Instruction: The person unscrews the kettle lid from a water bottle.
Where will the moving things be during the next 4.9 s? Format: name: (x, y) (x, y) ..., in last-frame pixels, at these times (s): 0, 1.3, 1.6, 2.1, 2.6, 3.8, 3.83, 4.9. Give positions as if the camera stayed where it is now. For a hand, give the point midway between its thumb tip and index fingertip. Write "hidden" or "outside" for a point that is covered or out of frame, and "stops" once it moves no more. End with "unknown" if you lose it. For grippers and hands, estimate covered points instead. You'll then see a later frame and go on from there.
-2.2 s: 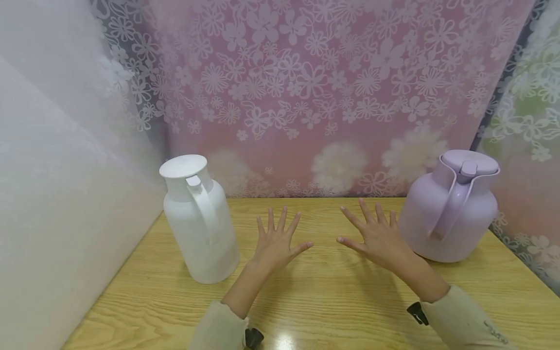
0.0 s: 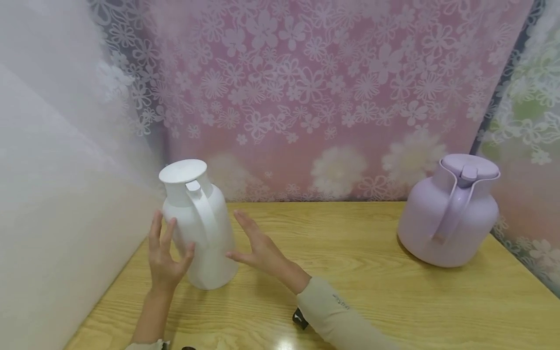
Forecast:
white thermos kettle: (200, 230) (202, 230) (207, 230) (221, 232) (238, 233) (268, 236) (269, 236) (282, 234)
white kettle lid: (184, 172) (186, 172) (191, 173) (206, 173) (225, 174) (260, 175) (261, 175) (278, 175)
left hand: (189, 230) (198, 236) (202, 236) (214, 238) (230, 240) (260, 239) (261, 239) (275, 238)
right hand: (238, 233) (231, 229) (236, 231) (249, 234) (266, 239) (296, 244) (297, 244) (310, 246)

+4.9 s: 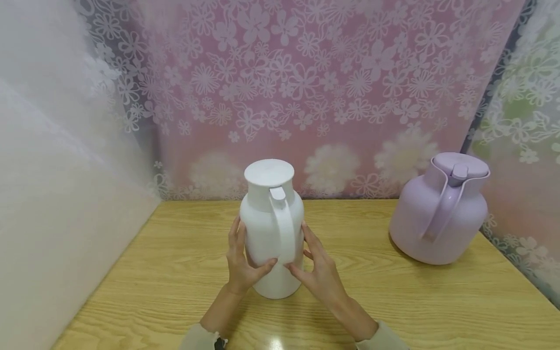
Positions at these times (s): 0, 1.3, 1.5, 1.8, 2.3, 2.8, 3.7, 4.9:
left hand: (265, 238) (264, 240) (264, 240) (263, 240) (246, 224) (259, 191) (285, 187) (285, 187)
right hand: (301, 245) (307, 226) (297, 224) (284, 234) stops

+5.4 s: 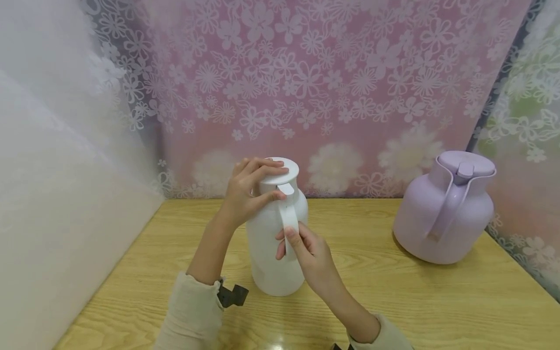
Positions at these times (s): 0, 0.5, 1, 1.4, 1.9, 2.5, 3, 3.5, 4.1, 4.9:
left hand: (290, 183) (292, 182) (293, 182) (294, 182) (300, 181) (305, 176) (301, 174) (282, 174) (283, 176) (294, 174)

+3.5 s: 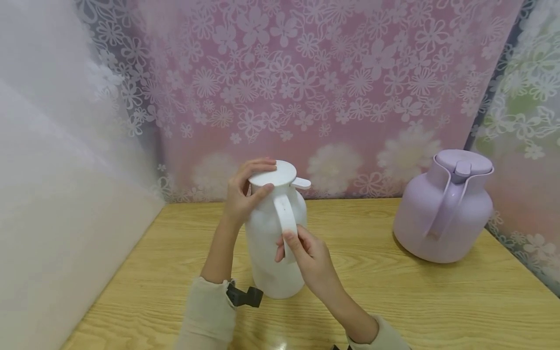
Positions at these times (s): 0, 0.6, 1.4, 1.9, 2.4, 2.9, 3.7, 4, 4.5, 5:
left hand: (279, 177) (279, 178) (291, 176) (273, 178) (278, 182) (292, 182) (278, 183) (281, 182) (291, 179) (278, 180)

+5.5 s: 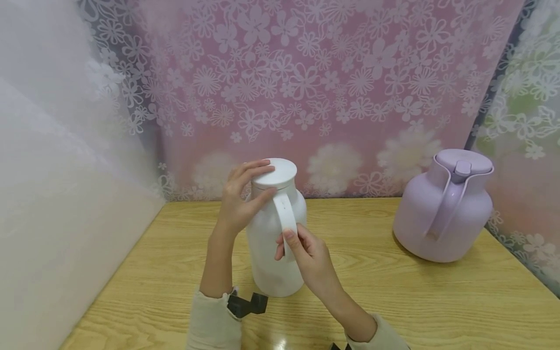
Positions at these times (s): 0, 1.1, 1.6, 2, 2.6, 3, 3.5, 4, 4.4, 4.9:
left hand: (279, 181) (279, 179) (278, 180) (282, 179) (273, 180) (273, 181) (275, 181) (265, 179) (271, 179) (279, 181)

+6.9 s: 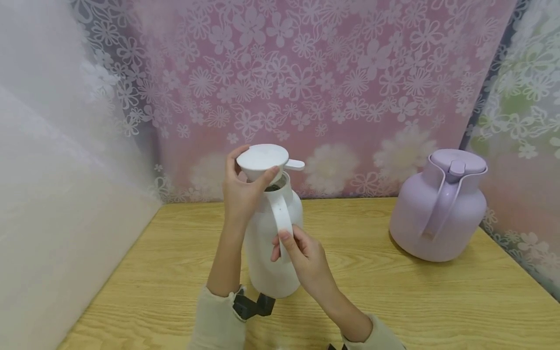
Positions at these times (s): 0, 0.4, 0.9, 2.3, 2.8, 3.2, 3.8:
white kettle lid: (263, 160) (246, 156) (227, 168) (203, 221) (202, 231) (204, 237) (211, 242)
left hand: (268, 157) (252, 151) (230, 159) (203, 210) (202, 217) (211, 225) (225, 236)

